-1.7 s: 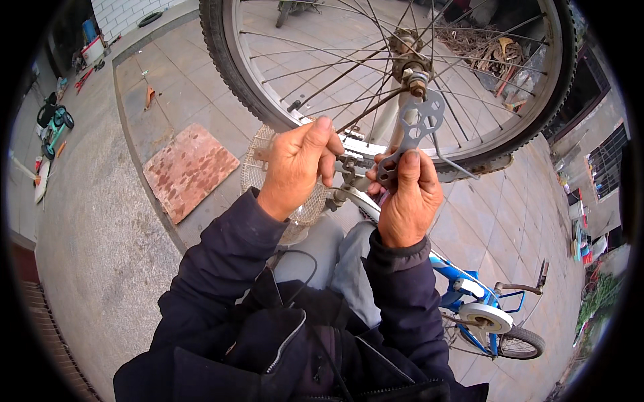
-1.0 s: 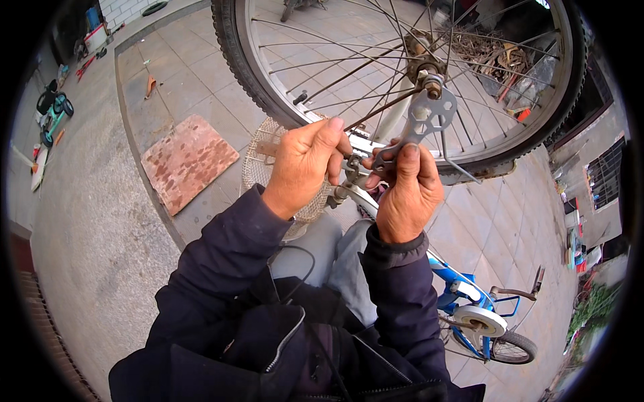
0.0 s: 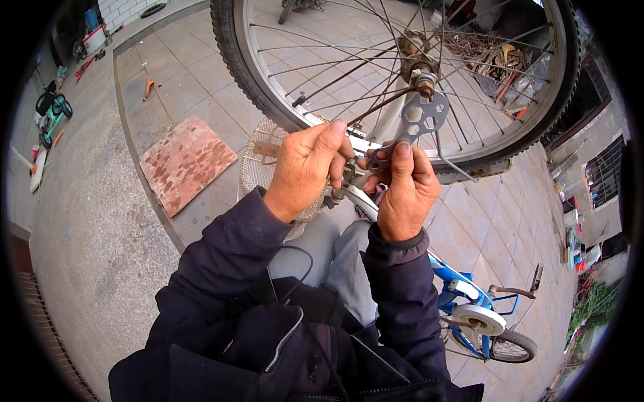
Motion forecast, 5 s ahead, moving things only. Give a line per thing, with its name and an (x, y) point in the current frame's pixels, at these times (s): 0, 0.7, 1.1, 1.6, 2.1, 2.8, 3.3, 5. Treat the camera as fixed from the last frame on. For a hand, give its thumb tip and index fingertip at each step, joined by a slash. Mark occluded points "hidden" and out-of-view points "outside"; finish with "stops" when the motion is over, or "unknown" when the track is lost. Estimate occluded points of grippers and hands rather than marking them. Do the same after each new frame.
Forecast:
flat metal multi-hole wrench: (408, 137) (414, 157) (405, 181) (416, 140) (412, 128) stops
left hand: (339, 121)/(350, 156) (369, 179)/(367, 185) (382, 158)/(367, 157) (321, 100)/(327, 121) (325, 116)/(328, 138) (328, 118)/(328, 132) (323, 105)/(315, 97) (365, 190)/(366, 173)
right hand: (406, 145)/(387, 146) (432, 168)/(411, 156) (426, 192)/(434, 165) (421, 151)/(402, 147) (415, 138)/(399, 133) (407, 138)/(400, 129) (408, 139)/(402, 131) (395, 138)/(385, 145)

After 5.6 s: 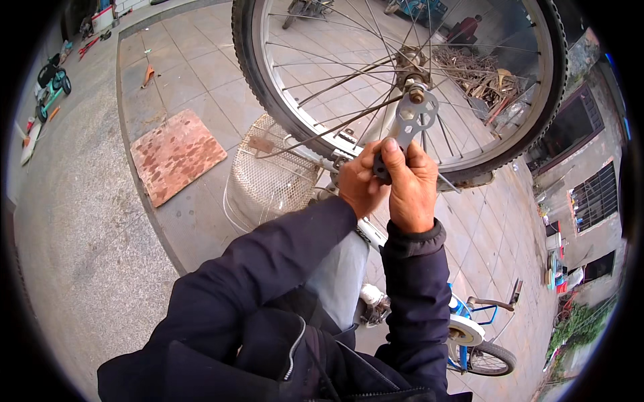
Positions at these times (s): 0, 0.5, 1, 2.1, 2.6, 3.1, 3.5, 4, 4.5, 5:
flat metal multi-hole wrench: (404, 135) (443, 129) (514, 117) (390, 132) (391, 127) (448, 127) (453, 125) (418, 148) (381, 132) (384, 126)
left hand: (392, 173)/(388, 151) (392, 159)/(380, 155) (390, 158)/(378, 155) (378, 174)/(382, 161) (373, 178)/(376, 168) (379, 176)/(372, 158) (378, 177)/(370, 157) (376, 179)/(370, 162) (371, 196)/(367, 177) (369, 215)/(364, 195)
right hand: (390, 141)/(380, 149) (436, 146)/(442, 161) (508, 136)/(511, 130) (381, 136)/(361, 138) (384, 131)/(364, 136) (446, 134)/(450, 137) (464, 136)/(460, 136) (424, 161)/(407, 163) (387, 144)/(352, 142) (386, 134)/(349, 140)

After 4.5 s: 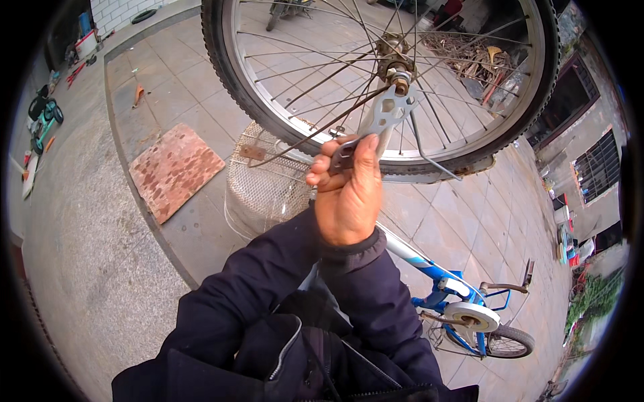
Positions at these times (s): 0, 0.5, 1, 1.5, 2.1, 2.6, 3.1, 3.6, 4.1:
flat metal multi-hole wrench: (371, 128) (374, 121) (356, 111) (381, 129) (405, 132) (411, 135) (441, 122) (420, 137) (389, 141)
left hand: (372, 191)/(365, 173) (371, 211)/(365, 191) (365, 190)/(359, 168) (366, 181)/(362, 159) (317, 166)/(325, 140) (379, 135)/(371, 92) (397, 125)/(380, 95) (398, 126)/(381, 92) (371, 136)/(358, 107)
right hand: (378, 139)/(343, 141) (376, 129)/(339, 139) (350, 108)/(312, 122) (370, 132)/(349, 151) (406, 138)/(398, 156) (410, 142)/(402, 156) (446, 128)/(448, 140) (421, 144)/(415, 161) (391, 152)/(371, 163)

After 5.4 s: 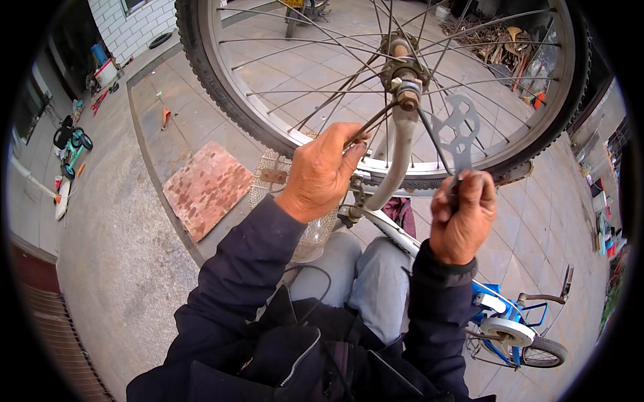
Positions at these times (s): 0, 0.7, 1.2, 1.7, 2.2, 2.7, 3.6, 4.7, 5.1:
flat metal multi-hole wrench: (462, 159) (392, 147) (434, 149) (485, 139) (410, 156) (425, 146) (506, 125) (475, 120) (515, 122)
right hand: (474, 175)/(462, 182) (384, 161)/(369, 166) (434, 159)/(429, 179) (494, 153)/(491, 162) (409, 168)/(393, 174) (423, 155)/(413, 168) (519, 142)/(516, 143) (489, 128)/(501, 132) (530, 132)/(527, 135)

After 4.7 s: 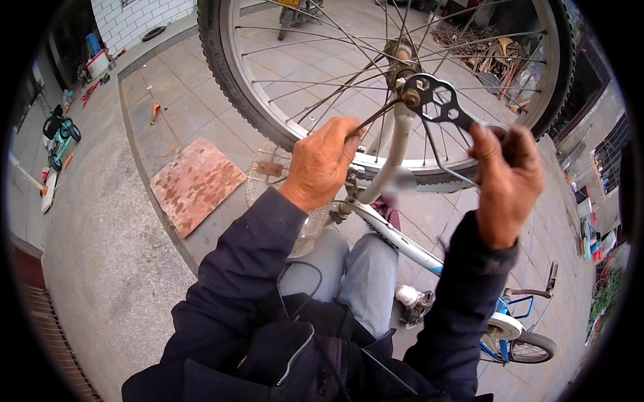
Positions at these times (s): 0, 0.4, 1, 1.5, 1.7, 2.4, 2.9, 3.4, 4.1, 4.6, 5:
flat metal multi-hole wrench: (464, 120) (499, 122) (394, 151) (418, 144) (449, 132) (436, 151) (424, 149) (390, 145) (466, 118) (454, 148) (400, 152)
right hand: (476, 126)/(486, 131) (513, 130)/(509, 133) (391, 162)/(376, 166) (417, 154)/(410, 169) (455, 136)/(457, 146) (454, 158)/(447, 156) (437, 162)/(427, 160) (389, 154)/(368, 162) (481, 115)/(493, 120) (478, 150)/(466, 152) (403, 158)/(389, 161)

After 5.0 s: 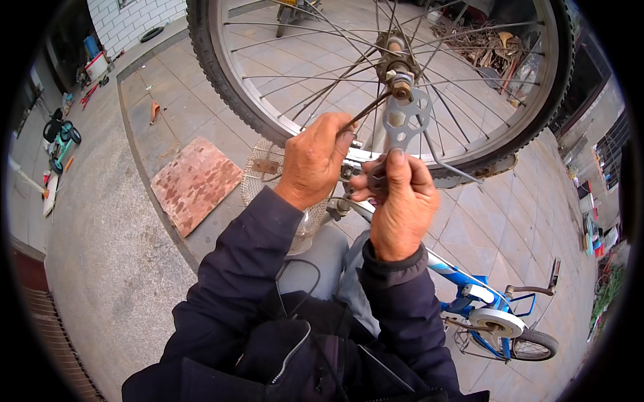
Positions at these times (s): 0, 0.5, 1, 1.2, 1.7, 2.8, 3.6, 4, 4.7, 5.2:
flat metal multi-hole wrench: (395, 147) (394, 139) (463, 108) (476, 96) (432, 150) (409, 153) (400, 142) (461, 106) (411, 139) (394, 137)
right hand: (398, 153)/(384, 156) (389, 146)/(375, 159) (479, 102)/(488, 115) (511, 85)/(510, 91) (469, 152)/(455, 151) (409, 162)/(395, 166) (398, 146)/(386, 161) (472, 112)/(483, 118) (417, 146)/(406, 150) (392, 143)/(377, 158)

